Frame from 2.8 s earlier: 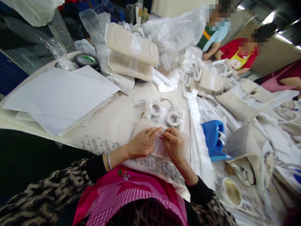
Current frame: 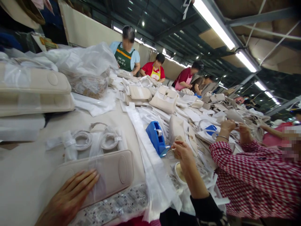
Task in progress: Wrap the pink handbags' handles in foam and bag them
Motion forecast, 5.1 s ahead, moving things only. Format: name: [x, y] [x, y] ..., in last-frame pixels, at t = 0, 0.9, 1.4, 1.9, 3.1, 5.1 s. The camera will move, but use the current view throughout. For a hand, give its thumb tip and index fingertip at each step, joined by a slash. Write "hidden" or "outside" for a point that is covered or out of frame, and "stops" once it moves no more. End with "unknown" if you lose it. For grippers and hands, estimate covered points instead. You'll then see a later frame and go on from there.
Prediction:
piece of clear tape: [169, 148] [93, 168] [87, 171] hidden hidden hidden
left hand: [82, 191]/[99, 179] [86, 192]/[95, 182] [87, 191]/[94, 177] [88, 191]/[97, 178] [81, 178]/[77, 163] unknown
right hand: [173, 144]/[174, 143] [103, 172]/[103, 178] [88, 172]/[94, 169] [87, 167]/[87, 173] [116, 152]/[120, 138] [198, 139]/[194, 139]

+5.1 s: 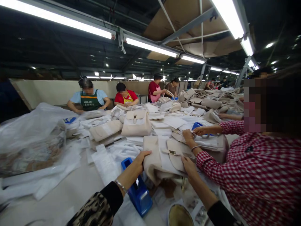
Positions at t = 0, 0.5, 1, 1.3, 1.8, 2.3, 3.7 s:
pale pink handbag with gold clasp: [166, 157] [161, 136] [160, 140] [156, 142] stops
brown paper hang tag with string: hidden [170, 183] [170, 185] [165, 181] [164, 185] hidden [108, 206]
right hand: [183, 154]/[180, 155] [174, 136]/[172, 138] [169, 176]/[171, 177] [166, 186]/[167, 178] [163, 179]/[167, 179] unknown

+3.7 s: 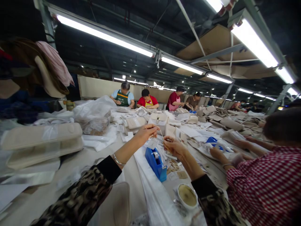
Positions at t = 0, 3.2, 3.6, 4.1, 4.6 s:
brown paper hang tag with string: [166, 143] hidden [113, 150] [108, 154] [105, 156]

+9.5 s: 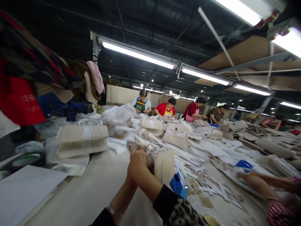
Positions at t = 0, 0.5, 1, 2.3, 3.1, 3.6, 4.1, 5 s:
pale pink handbag with gold clasp: [160, 166] [130, 193] [125, 198] [122, 197] [107, 205] [100, 206] [109, 204] [120, 194]
right hand: [134, 157]/[133, 152] [96, 188]/[91, 184] [146, 178]/[145, 180] [141, 175]/[142, 176] [121, 198]/[121, 189] unknown

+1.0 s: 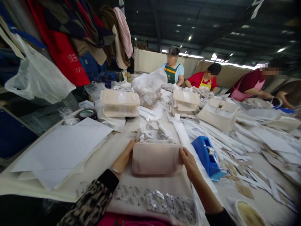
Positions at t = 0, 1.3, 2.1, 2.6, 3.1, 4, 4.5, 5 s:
pale pink handbag with gold clasp: [158, 157] [156, 157] [144, 158] [139, 157] [146, 158] [155, 154] [157, 157] [157, 154]
left hand: [144, 141]/[144, 141] [158, 155]/[158, 147] [129, 141]/[134, 139] [131, 154]/[136, 154] [130, 146]/[136, 141] [143, 148]/[138, 144] [144, 148]/[139, 144] [146, 146]/[140, 144]
right hand: [180, 148]/[177, 149] [174, 144]/[174, 145] [155, 156]/[153, 149] unknown

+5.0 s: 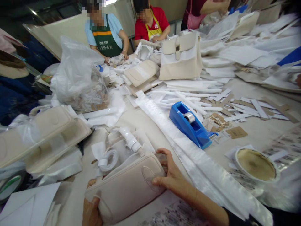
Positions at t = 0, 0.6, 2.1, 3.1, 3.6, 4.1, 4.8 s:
pale pink handbag with gold clasp: [126, 186] [123, 190] [132, 184] [124, 186] [126, 191] [131, 178] [131, 186]
left hand: [101, 194]/[102, 183] [95, 198]/[94, 191] [127, 172]/[129, 160] [92, 133]/[104, 132] [101, 150]/[109, 142] [131, 170]/[131, 159] [130, 175]/[132, 167]
right hand: [153, 181]/[157, 150] [140, 175]/[141, 145] [133, 156]/[138, 140] [123, 167]/[113, 167] [123, 165]/[115, 166] [126, 160]/[121, 158] unknown

